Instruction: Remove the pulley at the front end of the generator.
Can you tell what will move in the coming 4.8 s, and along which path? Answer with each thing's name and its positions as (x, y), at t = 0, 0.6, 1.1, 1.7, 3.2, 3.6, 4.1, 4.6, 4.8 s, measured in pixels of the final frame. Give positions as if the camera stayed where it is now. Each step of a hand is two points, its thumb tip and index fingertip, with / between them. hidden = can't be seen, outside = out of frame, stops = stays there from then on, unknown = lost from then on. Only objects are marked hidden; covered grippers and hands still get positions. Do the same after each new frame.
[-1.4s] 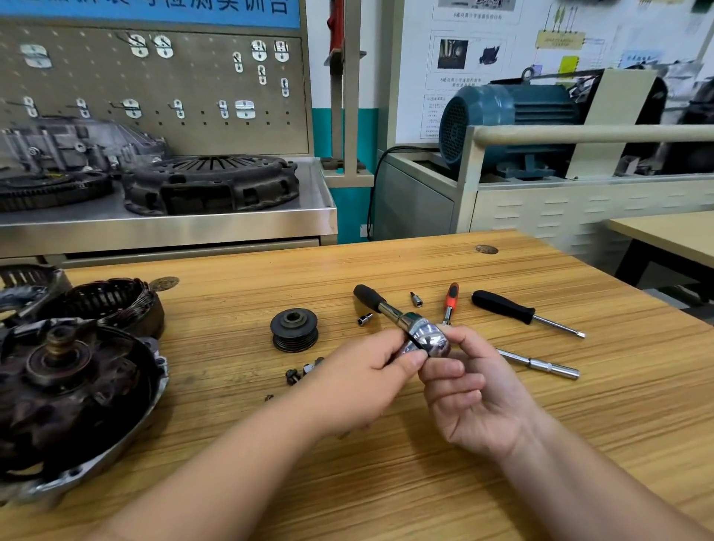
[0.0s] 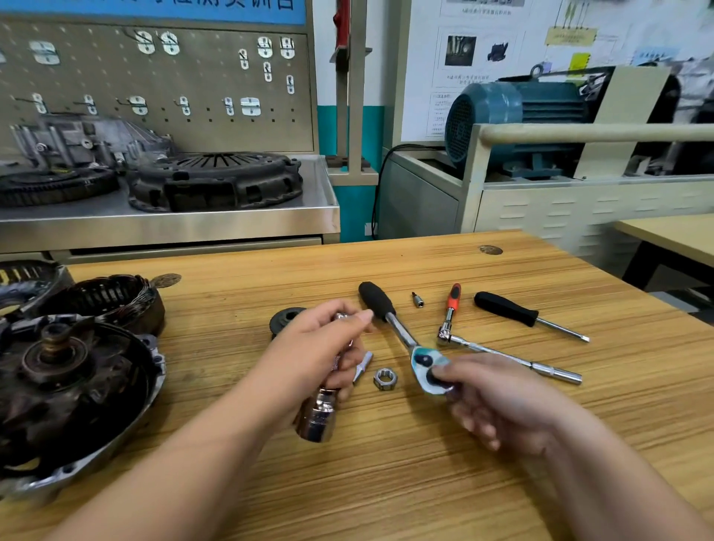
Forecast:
small red-handled ratchet wrench: (451, 311) (451, 311) (451, 311) (451, 311) (460, 278) (463, 202) (529, 185) (417, 233) (415, 233)
short thick chrome extension bar: (336, 363) (315, 349) (311, 327) (307, 308) (330, 318) stops
large chrome socket: (316, 419) (349, 374) (366, 346) (381, 321) (350, 326) stops
long thin chrome extension bar: (492, 352) (492, 352) (492, 352) (492, 352) hidden (493, 250) (502, 248) (408, 309) (402, 311)
slim deep chrome socket: (557, 373) (557, 373) (557, 373) (557, 373) hidden (463, 329) (392, 358) (288, 349) (285, 353)
left hand: (375, 308)/(368, 330) (329, 282)/(313, 317) (322, 247)/(302, 289) (317, 260)/(322, 261) (302, 251)/(322, 259) (483, 308)/(468, 341) (429, 357)/(418, 411) (292, 343)/(292, 337) (302, 335)/(294, 320)
right hand: (427, 373)/(441, 394) (302, 393)/(319, 358) (296, 338)/(303, 339) (363, 327)/(370, 321) (457, 283)/(464, 298) (529, 183)/(502, 214) (550, 163)/(532, 206) (409, 235)/(395, 284) (414, 238)/(401, 285)

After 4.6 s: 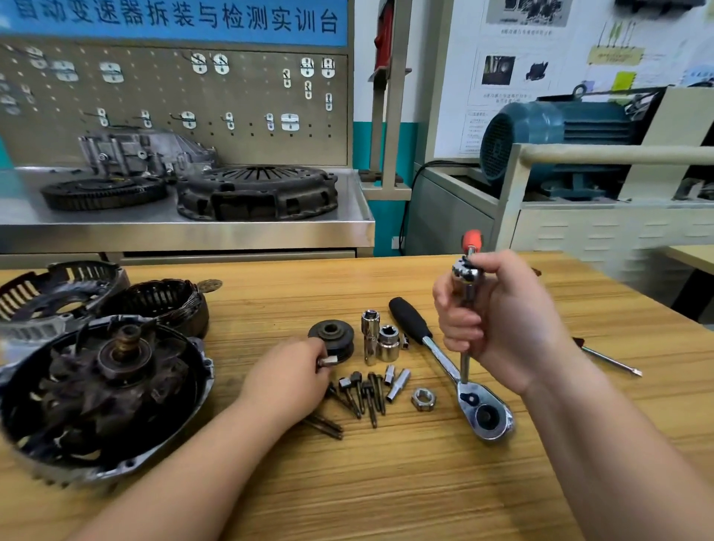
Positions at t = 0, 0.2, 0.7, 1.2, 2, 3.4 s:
small red-handled ratchet wrench: (470, 255) (469, 256) (472, 266) (510, 270) (486, 367) (449, 410)
long thin chrome extension bar: (465, 332) (463, 334) (449, 331) (435, 333) (397, 338) (304, 352)
slim deep chrome socket: (326, 361) (324, 365) (320, 379) stops
left hand: (330, 355)/(329, 350) (341, 349)/(333, 332) (440, 364)/(444, 388) (411, 358)/(408, 396) (375, 332)/(364, 380) (300, 351)/(296, 353)
right hand: (460, 256)/(447, 306) (468, 261)/(455, 307) (492, 264)/(454, 278) (486, 271)/(397, 278) (458, 313)/(439, 350) (415, 346)/(404, 342)

